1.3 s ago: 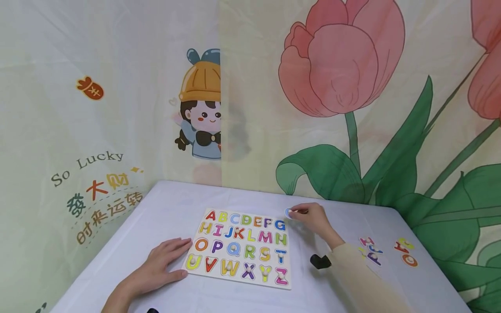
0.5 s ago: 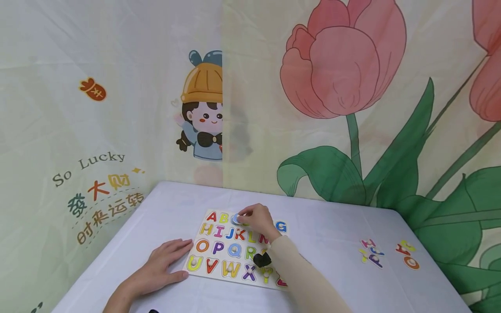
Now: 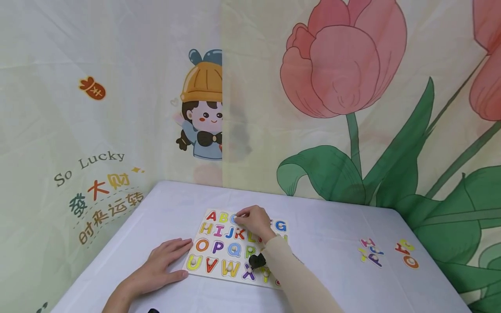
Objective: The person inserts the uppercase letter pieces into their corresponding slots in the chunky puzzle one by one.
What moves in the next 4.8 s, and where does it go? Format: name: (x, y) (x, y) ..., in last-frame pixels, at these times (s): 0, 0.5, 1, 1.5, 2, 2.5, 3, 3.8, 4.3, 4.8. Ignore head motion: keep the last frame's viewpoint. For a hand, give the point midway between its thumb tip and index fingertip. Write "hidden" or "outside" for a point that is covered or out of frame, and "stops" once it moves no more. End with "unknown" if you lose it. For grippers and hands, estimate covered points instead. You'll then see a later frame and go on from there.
pink letter I piece: (368, 243) (368, 243) (368, 243) (368, 243) (368, 243) (367, 242) (366, 243) (282, 230) (226, 231) (219, 231)
right hand: (234, 219) (234, 219) (247, 220) (321, 226) (368, 244) (369, 244) (370, 243) (280, 233) (225, 232) (216, 232)

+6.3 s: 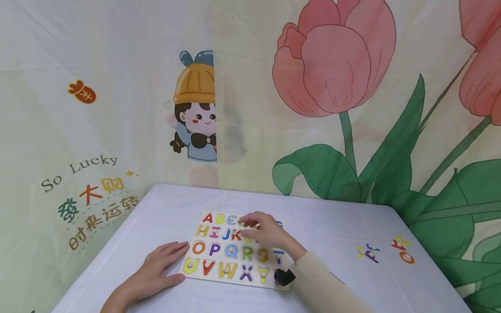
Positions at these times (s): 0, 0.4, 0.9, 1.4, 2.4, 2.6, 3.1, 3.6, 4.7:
yellow letter L piece: (360, 251) (360, 251) (360, 251) (359, 253) (335, 249) (335, 249) (337, 250) (336, 249) (274, 236)
right hand: (238, 229) (301, 233) (358, 254) (359, 257) (336, 253) (336, 252) (337, 251) (335, 252) (270, 238)

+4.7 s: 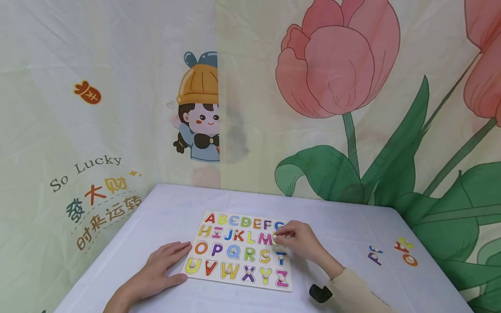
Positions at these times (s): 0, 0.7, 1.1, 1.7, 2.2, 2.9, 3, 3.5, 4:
yellow letter L piece: (276, 237) (252, 236) stops
right hand: (273, 239) (248, 239) (246, 238) (246, 238) (260, 237) (368, 252) (372, 256) stops

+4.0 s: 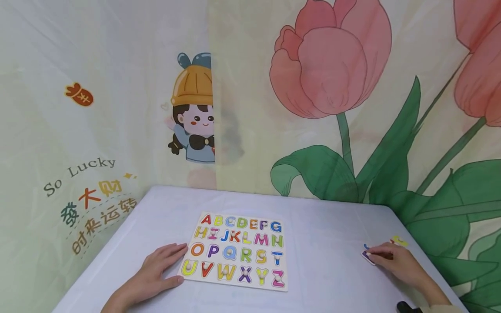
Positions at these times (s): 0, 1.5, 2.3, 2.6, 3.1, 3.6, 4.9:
purple letter P piece: (368, 256) (215, 252) stops
right hand: (366, 257) (216, 250) (208, 250) (209, 249) (210, 249) (228, 243) (371, 249)

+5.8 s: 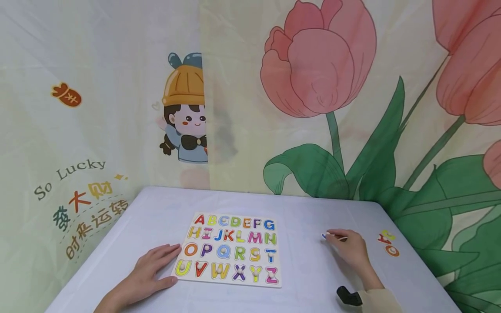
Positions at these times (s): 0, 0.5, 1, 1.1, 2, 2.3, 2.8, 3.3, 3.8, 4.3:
blue letter J piece: (326, 237) (268, 231) (229, 232) (224, 234) (218, 235) stops
right hand: (327, 235) (265, 230) (225, 231) (221, 232) (215, 235) (215, 235) (220, 232) (285, 227) (372, 245) (393, 250)

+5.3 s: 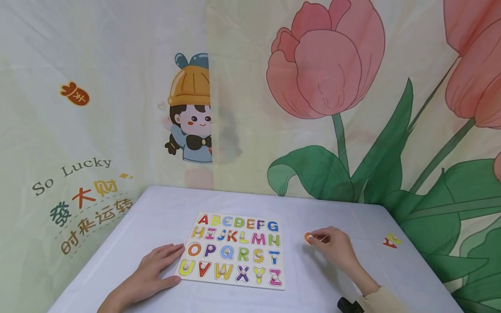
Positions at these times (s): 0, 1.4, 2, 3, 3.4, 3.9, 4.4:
orange letter O piece: (311, 238) (197, 250) stops
right hand: (308, 239) (195, 249) (191, 248) (191, 248) (218, 242) (324, 225) (390, 242)

